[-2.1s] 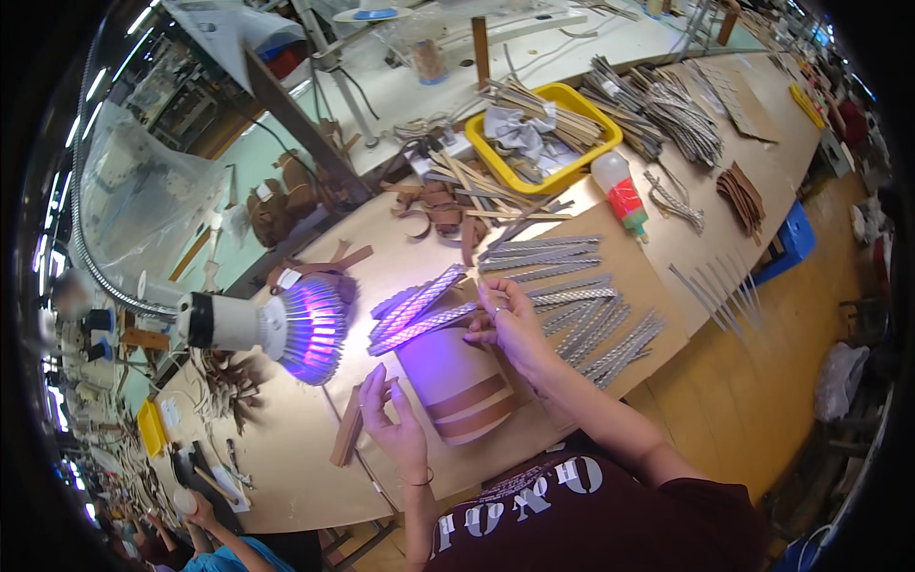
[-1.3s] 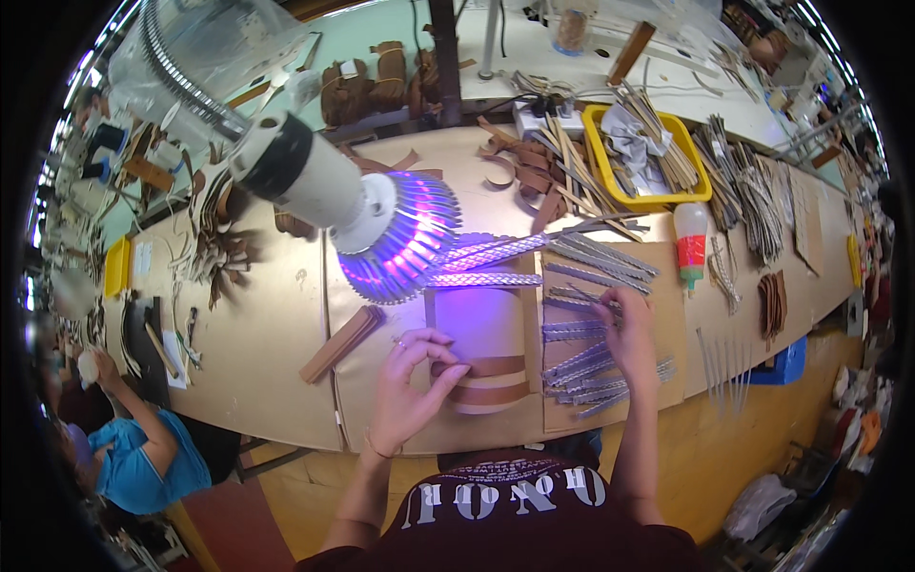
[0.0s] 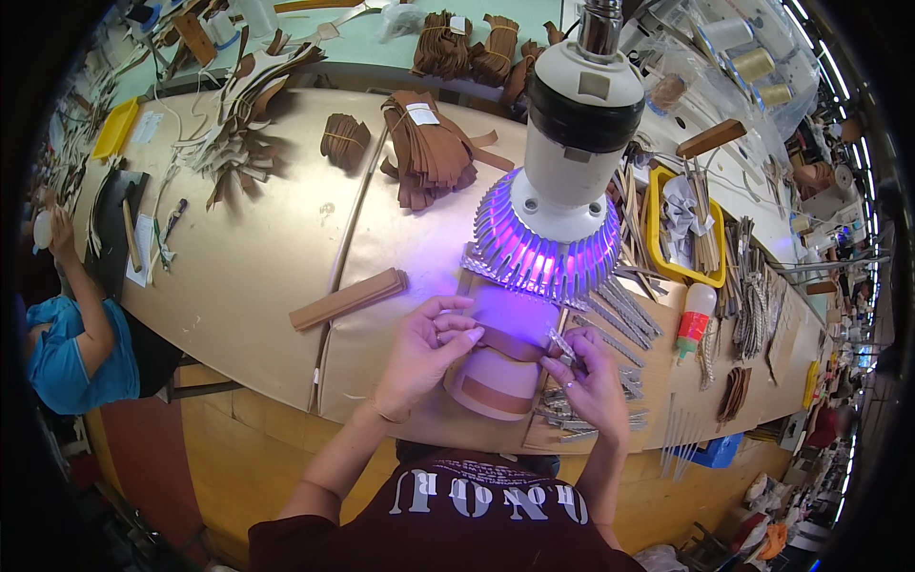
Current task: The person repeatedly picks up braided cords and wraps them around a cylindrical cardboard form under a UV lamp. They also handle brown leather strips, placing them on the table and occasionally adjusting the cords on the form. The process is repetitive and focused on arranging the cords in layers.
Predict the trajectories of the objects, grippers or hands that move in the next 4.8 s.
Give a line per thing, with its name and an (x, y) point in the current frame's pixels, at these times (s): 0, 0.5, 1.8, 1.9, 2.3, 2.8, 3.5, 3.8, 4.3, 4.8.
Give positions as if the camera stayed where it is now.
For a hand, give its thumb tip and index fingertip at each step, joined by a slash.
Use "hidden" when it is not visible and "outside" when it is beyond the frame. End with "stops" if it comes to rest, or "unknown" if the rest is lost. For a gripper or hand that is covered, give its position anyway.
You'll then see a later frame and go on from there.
silver braided cord: (565, 346) (542, 340) (527, 335) (527, 335) (528, 335) (525, 335) (549, 340) (551, 339) (532, 338) (518, 333)
left hand: (476, 333)/(469, 303) (485, 330)/(479, 298) (486, 333)/(481, 306) (486, 332)/(481, 307) (478, 318)/(480, 302) (484, 325)/(473, 315) (514, 392)/(513, 334) (508, 390)/(506, 332) (494, 387)/(495, 332) (488, 387)/(478, 331)
right hand: (542, 360)/(556, 346) (553, 346)/(562, 339) (532, 332)/(545, 331) (532, 331)/(545, 328) (534, 331)/(544, 331) (532, 332)/(542, 328) (559, 342)/(575, 344) (563, 338)/(569, 347) (535, 336)/(540, 342) (522, 329)/(538, 332)

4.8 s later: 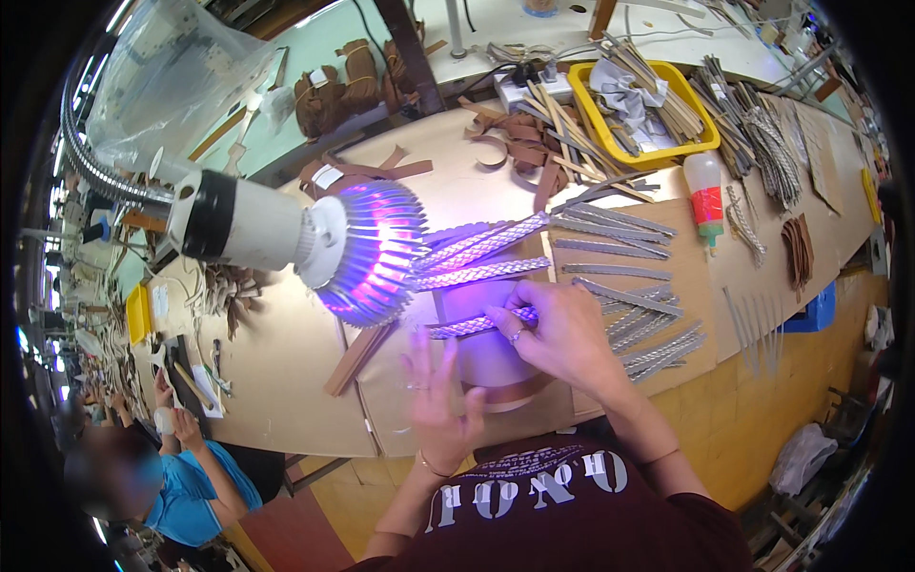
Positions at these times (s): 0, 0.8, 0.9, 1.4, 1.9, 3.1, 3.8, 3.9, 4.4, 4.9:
silver braided cord: (486, 323) (508, 320) (509, 321) (503, 324) (497, 327) (480, 269) stops
silver braided cord: (626, 296) (626, 296) (626, 296) (626, 296) (626, 296) (626, 296) (615, 271) (612, 270) (592, 293) (488, 260)
brown leather strip: (509, 392) (509, 392) (509, 392) (509, 392) (509, 392) (501, 388) (495, 329) stops
left hand: (488, 383)/(452, 337) (524, 395)/(487, 331) (524, 395)/(487, 332) (509, 390)/(452, 326) (490, 381)/(440, 318) (473, 393)/(460, 386) (423, 342)/(410, 321) (415, 344)/(401, 322) (461, 362)/(449, 339) (436, 291)/(415, 264)
right hand: (493, 315)/(518, 307) (523, 307)/(538, 320) (522, 309)/(538, 322) (516, 313)/(533, 328) (521, 309)/(532, 311) (532, 396)/(547, 375) (619, 276)/(627, 263) (618, 278)/(625, 264) (612, 298)/(621, 291) (525, 282)/(529, 268)

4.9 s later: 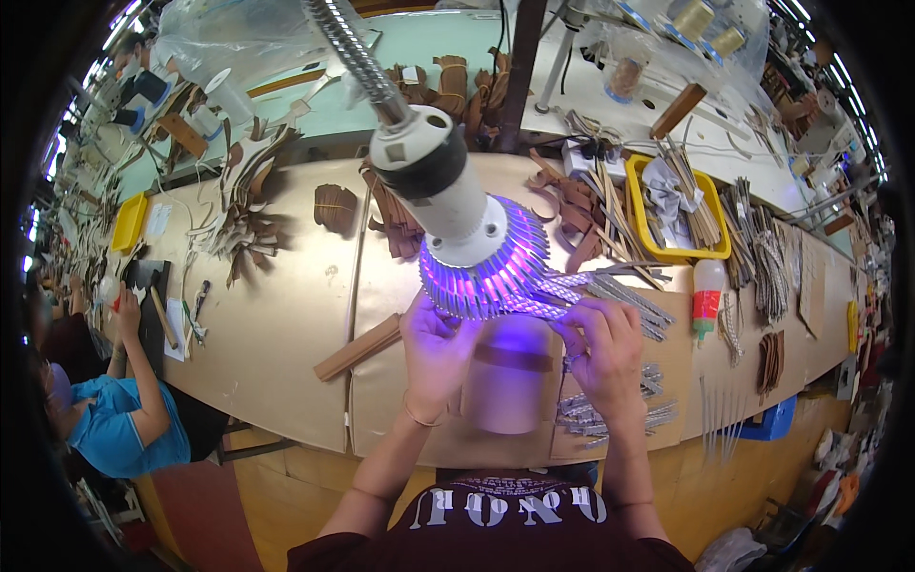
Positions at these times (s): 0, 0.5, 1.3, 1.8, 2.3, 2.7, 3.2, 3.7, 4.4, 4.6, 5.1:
silver braided cord: (540, 296) (564, 278) (570, 358) (576, 349) (552, 361) (510, 360) (510, 360) (506, 359) (524, 365) (541, 361) (537, 360)
left hand: (478, 310)/(466, 280) (493, 321)/(491, 287) (494, 364)/(493, 341) (487, 365)/(482, 350) (509, 403)/(491, 368) (542, 439)/(501, 373) (545, 444)/(506, 373) (544, 443)/(506, 373) (537, 446)/(497, 367) (531, 441)/(489, 365) (518, 440)/(471, 364)
right hand: (558, 325)/(570, 313) (556, 271)/(603, 221) (572, 365)/(580, 349) (564, 368)/(577, 357) (571, 361)/(580, 365) (526, 356)/(545, 357) (530, 357)/(549, 358) (527, 355)/(547, 358) (549, 366)/(570, 363) (572, 366)/(592, 365) (555, 357)/(570, 363)

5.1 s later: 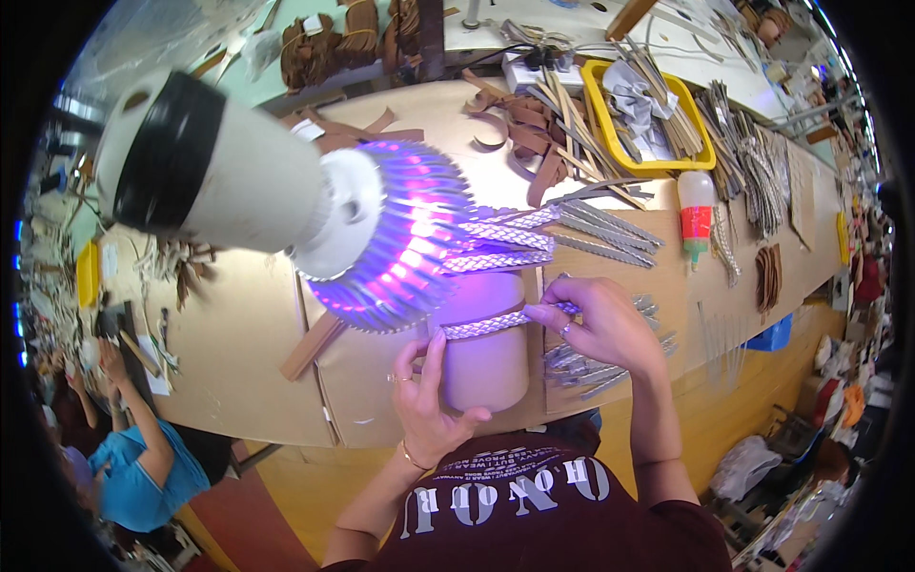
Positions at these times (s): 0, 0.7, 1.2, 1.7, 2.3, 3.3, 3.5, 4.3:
silver braided cord: (508, 320) (489, 318) (483, 318) (479, 316) (474, 319) (482, 276) (471, 278) (471, 278)
silver braided cord: hidden (633, 306) (633, 306) (633, 306) (633, 306) hidden hidden (598, 299)
left hand: (503, 413)/(436, 334) (472, 408)/(413, 334) (466, 409)/(405, 335) (458, 412)/(404, 332) (462, 408)/(416, 332) (468, 322)/(404, 275) (494, 349)/(451, 300) (449, 361)/(415, 325)
right hand: (529, 312)/(549, 313) (508, 301)/(522, 311) (501, 293)/(505, 309) (500, 288)/(499, 306) (507, 284)/(514, 294) (582, 235)/(577, 217) (598, 263)/(598, 248) (592, 307)/(602, 293)

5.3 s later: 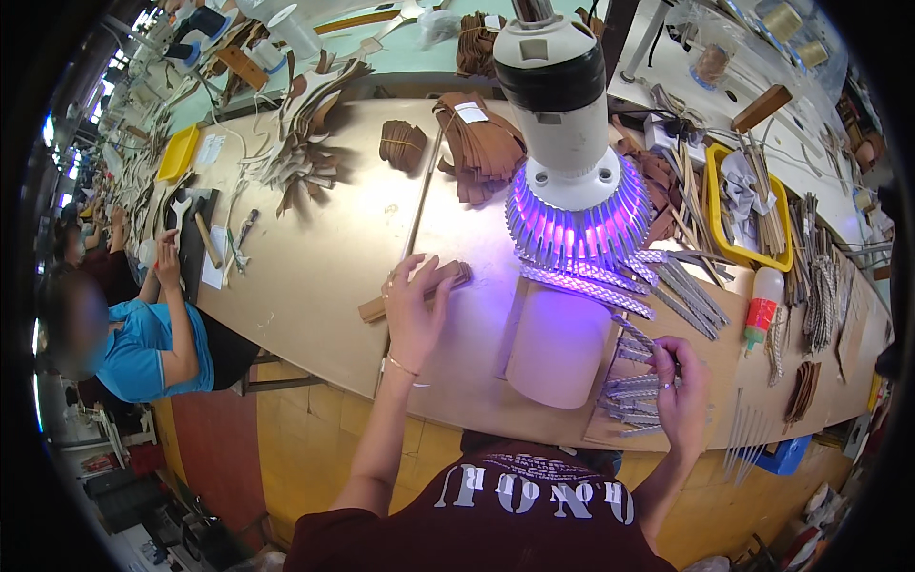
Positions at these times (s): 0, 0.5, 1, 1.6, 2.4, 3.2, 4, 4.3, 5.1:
silver braided cord: (642, 340) (669, 347) (674, 355) (679, 363) stops
stack of tan leather strips: (415, 292) (415, 292) (415, 292) (415, 292) (407, 299) (292, 320) (401, 358) (431, 355) (419, 361)
brown leather strip: hidden hidden hidden hidden hidden hidden hidden (582, 354) (562, 312)
left hand: (443, 279)/(435, 261) (449, 279)/(438, 255) (458, 279)/(450, 255) (450, 289)/(447, 273) (456, 283)/(449, 276) (248, 311)/(250, 292) (380, 307)/(395, 300) (486, 338)/(478, 317) (501, 296)/(506, 301)
right hand: (655, 353)/(656, 347) (681, 339)/(695, 332) (588, 302)/(596, 288) (558, 333)/(569, 323) (475, 360)/(481, 327) (445, 350)/(463, 324) (630, 387)/(627, 363) (592, 357)/(593, 348) (651, 338)/(655, 318)

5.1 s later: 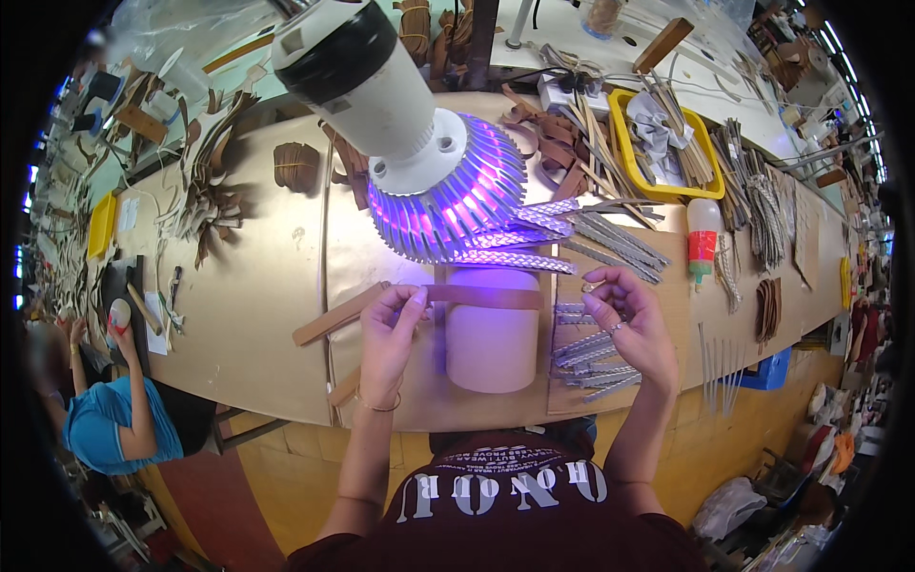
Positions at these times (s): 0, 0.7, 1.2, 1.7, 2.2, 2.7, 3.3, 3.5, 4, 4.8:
stack of tan leather strips: (355, 383) (355, 383) (355, 383) (362, 366) (405, 365) hidden hidden hidden hidden (380, 412)
brown leather strip: (483, 296) (486, 302) (503, 299) (498, 295) (498, 295) (498, 295) (498, 295) (498, 295) (498, 295) hidden
bundle of brown leather strips: (768, 309) (768, 309) (768, 309) (768, 309) (768, 309) (768, 309) (766, 308) (767, 309) (810, 325) (543, 357)
left hand: (420, 294)/(428, 297) (425, 304)/(435, 303) (454, 301)/(449, 296) (416, 346)/(404, 330) (386, 337)/(376, 319) (474, 358)/(478, 347) (558, 357)/(575, 353) (554, 364)/(574, 360) (574, 375)/(583, 366) (457, 383)/(540, 273)
right hand: (585, 299)/(586, 278) (548, 309)/(549, 309) (577, 297)/(589, 278) (664, 280)/(664, 279) (741, 324)/(742, 327) (745, 313)/(780, 302) (744, 316)/(759, 308) (745, 312)/(766, 304) (784, 339)/(778, 313) (558, 392)/(508, 247)

